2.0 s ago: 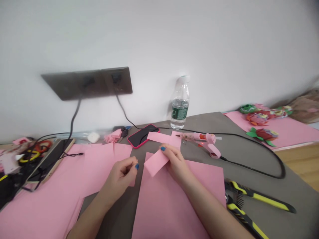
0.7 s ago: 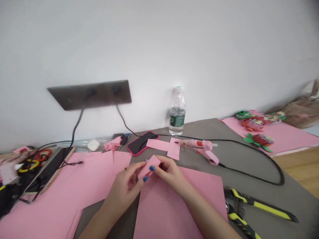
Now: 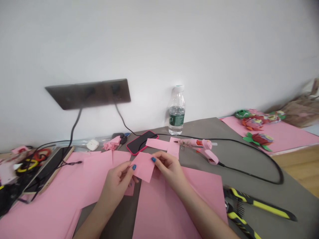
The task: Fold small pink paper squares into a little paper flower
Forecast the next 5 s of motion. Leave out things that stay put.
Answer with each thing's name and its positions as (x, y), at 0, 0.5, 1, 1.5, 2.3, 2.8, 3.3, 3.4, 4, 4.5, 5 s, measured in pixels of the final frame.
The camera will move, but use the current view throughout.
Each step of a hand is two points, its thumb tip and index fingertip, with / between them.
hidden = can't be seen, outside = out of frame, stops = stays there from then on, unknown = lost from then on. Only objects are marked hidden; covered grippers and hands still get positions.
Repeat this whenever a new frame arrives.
left hand: (136, 164)/(137, 175) (134, 169)/(140, 169) (137, 171)/(137, 175) (139, 172)/(146, 174) (144, 172)/(144, 172) (144, 171)/(143, 163) (143, 173)/(142, 162) (142, 174)/(141, 162) (143, 172)/(139, 159) (145, 169)/(142, 168) (143, 173)/(140, 167)
right hand: (152, 157)/(151, 161) (158, 156)/(154, 158) (152, 162)/(153, 160) (151, 161)/(152, 163) (146, 170)/(148, 172) (146, 168)/(150, 168) (145, 171)/(151, 165) (146, 171)/(151, 163) (146, 169)/(153, 161) (146, 166)/(147, 171) (145, 168)/(145, 171)

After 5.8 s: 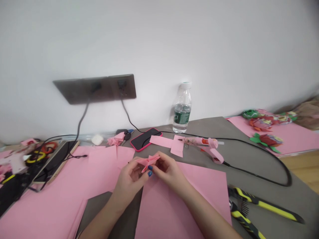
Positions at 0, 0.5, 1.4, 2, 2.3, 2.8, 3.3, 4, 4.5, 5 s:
small pink paper square: (148, 162) (146, 164) (151, 168) (151, 168) (150, 167) (151, 167) (150, 166) (149, 163) (147, 161) (152, 166)
left hand: (151, 170)/(152, 167) (147, 164)/(150, 165) (150, 170)/(142, 183) (153, 169)/(157, 181) (152, 169)/(158, 175) (151, 170)/(156, 177) (151, 168)/(156, 174) (154, 168)/(161, 167) (150, 166)/(157, 168) (153, 168)/(160, 175)
right hand: (149, 165)/(151, 166) (153, 160)/(156, 165) (151, 164)/(159, 176) (153, 163)/(151, 164) (151, 168)/(155, 171) (153, 164)/(150, 164) (152, 164)/(153, 168) (154, 163)/(148, 169) (152, 166)/(144, 166) (153, 161)/(153, 161)

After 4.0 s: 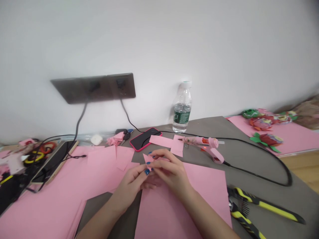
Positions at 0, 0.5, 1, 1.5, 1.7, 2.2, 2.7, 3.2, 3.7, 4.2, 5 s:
small pink paper square: (149, 163) (146, 162) (151, 167) (150, 168) (150, 167) (152, 168) (153, 166) (155, 167) (155, 167) (155, 173) (154, 171)
left hand: (153, 168)/(160, 168) (149, 167)/(157, 168) (153, 168)/(160, 176) (153, 172)/(154, 183) (150, 170)/(150, 185) (154, 178)/(156, 188) (150, 170)/(150, 182) (152, 172)/(160, 178) (152, 172)/(160, 181) (148, 173)/(150, 189) (148, 171)/(151, 186)
right hand: (154, 163)/(147, 169) (152, 166)/(144, 167) (153, 161)/(153, 162) (151, 162)/(158, 171) (148, 170)/(159, 174) (149, 166)/(157, 175) (151, 165)/(158, 171) (152, 162)/(160, 171) stops

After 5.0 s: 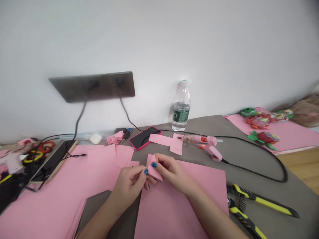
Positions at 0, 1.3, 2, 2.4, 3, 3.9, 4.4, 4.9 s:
small pink paper square: (154, 169) (150, 168) (144, 161) (145, 161) (148, 165) (146, 159) (146, 160) (147, 164)
left hand: (147, 169)/(151, 183) (152, 170)/(153, 182) (149, 164)/(150, 162) (149, 163)/(152, 162) (149, 163)/(153, 168) (146, 163)/(150, 169) (148, 164)/(150, 165) (147, 163)/(148, 175)
right hand: (152, 162)/(160, 172) (151, 161)/(155, 167) (153, 160)/(148, 150) (153, 161)/(149, 156) (155, 162)/(151, 168) (151, 164)/(153, 169) (151, 160)/(153, 165) (150, 160)/(154, 165)

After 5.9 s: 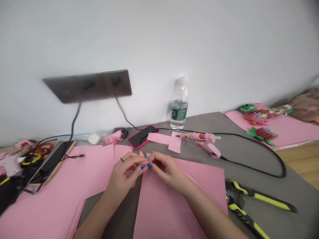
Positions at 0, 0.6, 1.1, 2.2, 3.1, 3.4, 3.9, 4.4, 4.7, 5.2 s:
small pink paper square: (145, 160) (147, 167) (146, 167) (149, 167) (148, 165) (148, 167) (148, 169) (147, 171) (147, 172) (149, 172)
left hand: (143, 163)/(147, 158) (146, 166)/(142, 170) (146, 164)/(141, 163) (146, 167)/(144, 166) (145, 165)/(144, 166) (145, 164)/(144, 168) (147, 164)/(144, 166) (146, 163)/(145, 167) (145, 163)/(142, 164) (148, 166)/(142, 174)
right hand: (148, 163)/(151, 170) (149, 163)/(151, 169) (146, 163)/(150, 168) (149, 160)/(152, 160) (149, 161)/(151, 164) (149, 162)/(151, 165) (148, 164)/(152, 165) (148, 164)/(150, 164) (144, 166)/(151, 172) (148, 164)/(155, 174)

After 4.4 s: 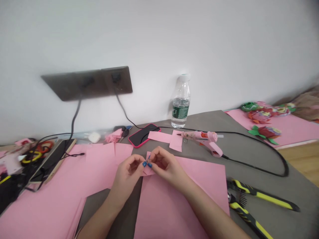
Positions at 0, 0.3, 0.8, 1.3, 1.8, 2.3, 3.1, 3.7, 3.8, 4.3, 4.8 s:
small pink paper square: (148, 169) (148, 171) (150, 171) (150, 169) (147, 159) (146, 165) (143, 161) (141, 160) (142, 160) (143, 163) (143, 164)
left hand: (147, 162)/(146, 166) (146, 161)/(143, 162) (149, 165)/(143, 173) (151, 167)/(146, 176) (146, 160)/(142, 165) (148, 159)/(145, 166) (147, 162)/(149, 159) (145, 158)/(147, 159) (146, 159)/(147, 159) (149, 163)/(152, 166) (147, 165)/(147, 176)
right hand: (149, 163)/(151, 163) (145, 164)/(152, 170) (149, 163)/(156, 173) (151, 160)/(158, 170) (153, 155)/(156, 159) (154, 158)/(151, 161) (150, 160)/(153, 163) (151, 165)/(149, 169) (149, 164)/(149, 169) (149, 158)/(154, 164) (149, 159)/(154, 165)

